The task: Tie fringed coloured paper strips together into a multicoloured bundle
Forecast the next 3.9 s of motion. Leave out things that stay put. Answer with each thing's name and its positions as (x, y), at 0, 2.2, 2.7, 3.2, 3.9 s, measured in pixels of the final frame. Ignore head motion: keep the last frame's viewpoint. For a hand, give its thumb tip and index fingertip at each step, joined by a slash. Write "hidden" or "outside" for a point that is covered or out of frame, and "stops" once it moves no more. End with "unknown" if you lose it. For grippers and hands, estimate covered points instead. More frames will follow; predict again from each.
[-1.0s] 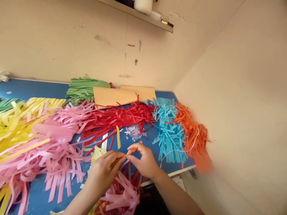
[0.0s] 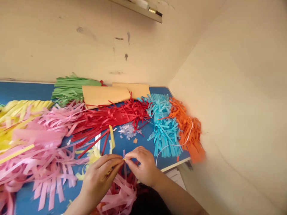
yellow fringed paper tassel: (94, 158) hidden hidden (88, 199) (104, 209)
white string: (175, 145) (167, 142) (161, 153) (147, 165) (150, 159)
right hand: (126, 159)/(123, 159) (193, 124)/(192, 127) (169, 135)/(167, 137) (105, 169)/(104, 177) (190, 138)/(190, 146)

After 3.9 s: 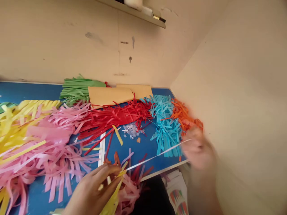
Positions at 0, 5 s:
yellow fringed paper tassel: (112, 201) (104, 185)
white string: (155, 156) (135, 179)
right hand: (194, 136)/(194, 144) (127, 164)/(126, 162)

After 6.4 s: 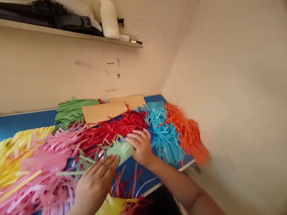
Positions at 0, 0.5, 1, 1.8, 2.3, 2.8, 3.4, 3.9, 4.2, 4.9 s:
light green fringed paper tassel: (117, 153) (117, 166) (121, 171) (120, 168) (122, 165) (121, 165) (119, 163) (120, 164) (119, 163) (125, 162)
left hand: (113, 171)/(121, 161) (125, 184)/(132, 178) (112, 184)/(122, 176) (112, 168)/(109, 173) (112, 169)/(115, 168) (110, 174)/(115, 172) (110, 173)/(112, 173) (112, 166)/(108, 173) (111, 168)/(116, 167) (113, 169)/(117, 168)
right hand: (130, 145)/(126, 140) (129, 191)/(125, 163) (134, 176)/(126, 171) (128, 162)/(132, 164) (129, 159)/(129, 155) (132, 166)/(128, 164) (127, 161)/(129, 162) (127, 157)/(130, 156) (126, 162)/(127, 161) (141, 154)/(134, 144)

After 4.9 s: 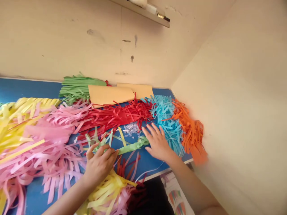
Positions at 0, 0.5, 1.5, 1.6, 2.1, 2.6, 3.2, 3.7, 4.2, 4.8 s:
light green fringed paper tassel: (126, 149) (126, 150) (123, 151) (124, 151) (123, 150) (121, 147) (124, 150) (124, 149) (124, 149) (115, 147)
left hand: (114, 153)/(118, 153) (110, 160)/(118, 154) (112, 154)/(115, 153) (111, 155)/(120, 154) (120, 151)/(120, 155) (118, 149)/(120, 150) (113, 154)/(113, 155) (114, 151)/(112, 154) (120, 152)/(123, 153) (111, 146)/(113, 148)
right hand: (142, 144)/(138, 133) (134, 147)/(133, 149) (134, 144)/(136, 145) (133, 144)/(133, 146) (126, 149)/(129, 149) (124, 148)/(125, 146) (134, 145)/(135, 146) (134, 146)/(136, 146) (126, 149)/(127, 151) (117, 146)/(119, 148)

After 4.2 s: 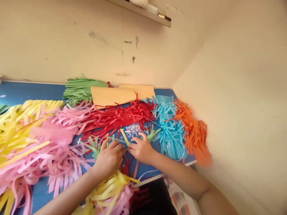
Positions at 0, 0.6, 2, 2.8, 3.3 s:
light green fringed paper tassel: (126, 149) (118, 147) (86, 177) (134, 152) (127, 159)
left hand: (122, 152)/(126, 153) (114, 146)/(116, 148) (83, 154)/(84, 157) (135, 153)/(136, 155) (133, 156)/(132, 154)
right hand: (129, 149)/(129, 151) (120, 147)/(122, 148) (121, 139)/(120, 141) (138, 151)/(141, 150) (136, 156)/(137, 152)

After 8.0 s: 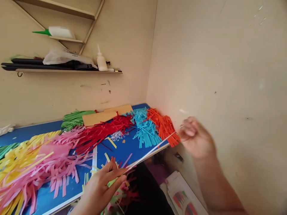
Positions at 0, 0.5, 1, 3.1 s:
yellow fringed paper tassel: (95, 172) (95, 172) (95, 172) (79, 188)
light green fringed paper tassel: (116, 197) (102, 195) (103, 191) outside
white string: (152, 150) (152, 181) (152, 204) (65, 187)
multicoloured bundle of paper tassels: (128, 194) (128, 194) (128, 194) outside
left hand: (121, 173)/(126, 171) (109, 173)/(110, 177) (118, 178)/(115, 185) unknown

